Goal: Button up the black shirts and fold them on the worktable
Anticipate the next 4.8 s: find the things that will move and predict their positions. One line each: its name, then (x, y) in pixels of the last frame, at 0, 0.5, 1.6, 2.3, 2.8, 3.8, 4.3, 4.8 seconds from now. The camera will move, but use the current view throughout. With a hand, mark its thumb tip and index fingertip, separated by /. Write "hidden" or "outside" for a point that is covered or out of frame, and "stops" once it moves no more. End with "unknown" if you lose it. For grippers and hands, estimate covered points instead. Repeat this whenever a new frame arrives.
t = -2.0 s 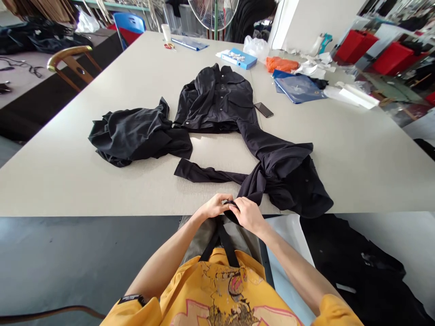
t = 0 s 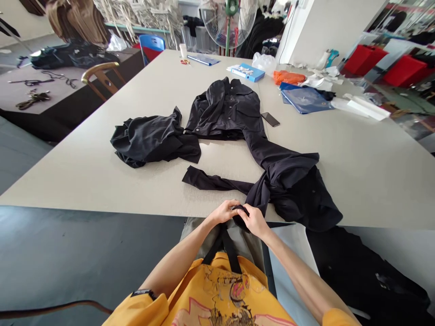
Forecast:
black button-up shirt: (289, 183) (290, 184) (294, 181) (295, 181) (294, 180) (291, 177) (281, 178) (235, 189)
left hand: (242, 210)/(236, 213) (242, 210)/(237, 213) (247, 204)/(236, 210) (237, 196)/(233, 197) (241, 200)/(233, 202) (195, 174)/(191, 178) (170, 174)/(167, 171) (152, 150)/(155, 150)
right hand: (239, 210)/(240, 214) (239, 209)/(242, 214) (244, 198)/(245, 204) (244, 191)/(236, 191) (242, 197)/(240, 202) (250, 182)/(250, 186) (305, 149)/(299, 142) (325, 162)/(328, 154)

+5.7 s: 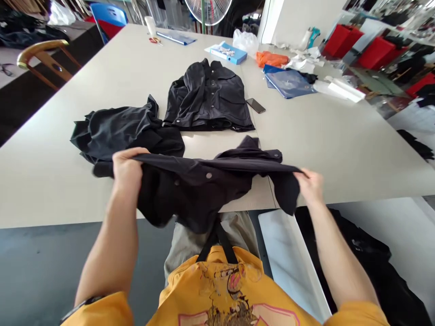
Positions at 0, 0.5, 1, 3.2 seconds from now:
black button-up shirt: (204, 183) (227, 188) (218, 190) (185, 22)
left hand: (152, 162)/(157, 159) (167, 163)/(158, 161) (170, 169)/(169, 171) unknown
right hand: (292, 172)/(294, 181) (291, 157)/(288, 153) (237, 168)/(240, 164) outside

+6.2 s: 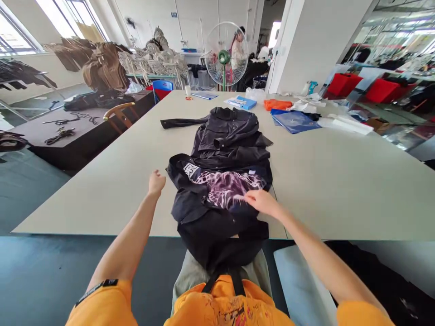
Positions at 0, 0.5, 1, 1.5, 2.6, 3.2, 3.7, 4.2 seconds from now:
black button-up shirt: (217, 197) (215, 196) (192, 195) (200, 187) (219, 197) (217, 209) (224, 197) hidden
left hand: (170, 179)/(170, 173) (195, 198)/(200, 194) unknown
right hand: (246, 195)/(245, 200) (236, 221)/(235, 209) (231, 206)/(230, 205) (300, 167)/(306, 156) (293, 174)/(292, 177) (277, 224)/(274, 223) (280, 173)/(278, 177) (248, 207)/(242, 204)

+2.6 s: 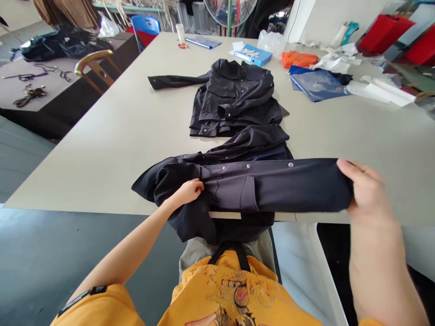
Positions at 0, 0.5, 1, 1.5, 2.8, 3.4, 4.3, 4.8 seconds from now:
black button-up shirt: (228, 181) (223, 192) (233, 181) hidden (205, 171) (210, 166) stops
left hand: (198, 189)/(204, 191) (224, 170)/(226, 171) (262, 211)/(269, 216) unknown
right hand: (334, 159)/(328, 162) (287, 208)/(283, 206) (305, 154)/(300, 158) (260, 192)/(253, 188) (248, 222)/(244, 228) (243, 243)/(249, 252) (259, 212)/(254, 221) (259, 213)/(253, 223)

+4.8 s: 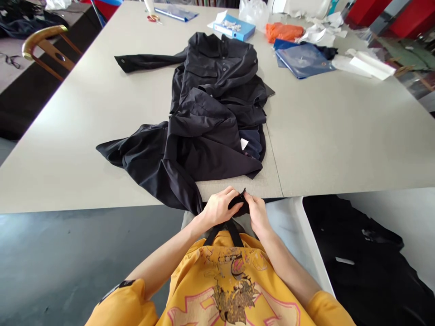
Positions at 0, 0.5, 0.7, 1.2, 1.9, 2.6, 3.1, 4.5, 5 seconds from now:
left hand: (241, 203)/(238, 199) (243, 201)/(237, 201) (243, 202)/(238, 200) (241, 205)/(238, 206) (239, 204)/(231, 209) (235, 203)/(225, 210) (237, 196)/(231, 206) (234, 193)/(228, 205) (238, 192)/(233, 201)
right hand: (244, 191)/(240, 201) (244, 194)/(247, 210) (243, 195)/(249, 211) (242, 200)/(243, 213) (239, 202)/(243, 212) (230, 204)/(235, 208) (239, 196)/(238, 205) (238, 194)/(237, 204) (240, 192)/(237, 199)

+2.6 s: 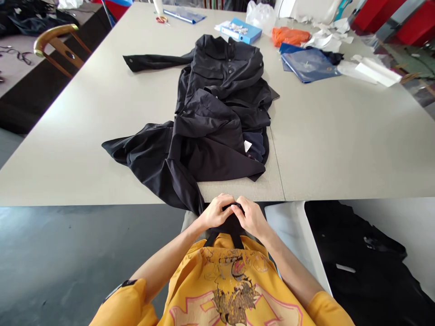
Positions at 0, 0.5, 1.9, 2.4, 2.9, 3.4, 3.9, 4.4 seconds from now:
left hand: (238, 205)/(228, 212) (240, 198)/(234, 208) (238, 195)/(231, 206) (242, 194)/(236, 203) stops
right hand: (233, 205)/(237, 210) (243, 198)/(241, 207) (242, 196)/(240, 206) (244, 194)/(240, 201) (244, 194)/(240, 202) (244, 192)/(241, 202) (244, 193)/(240, 201) (242, 195)/(238, 197)

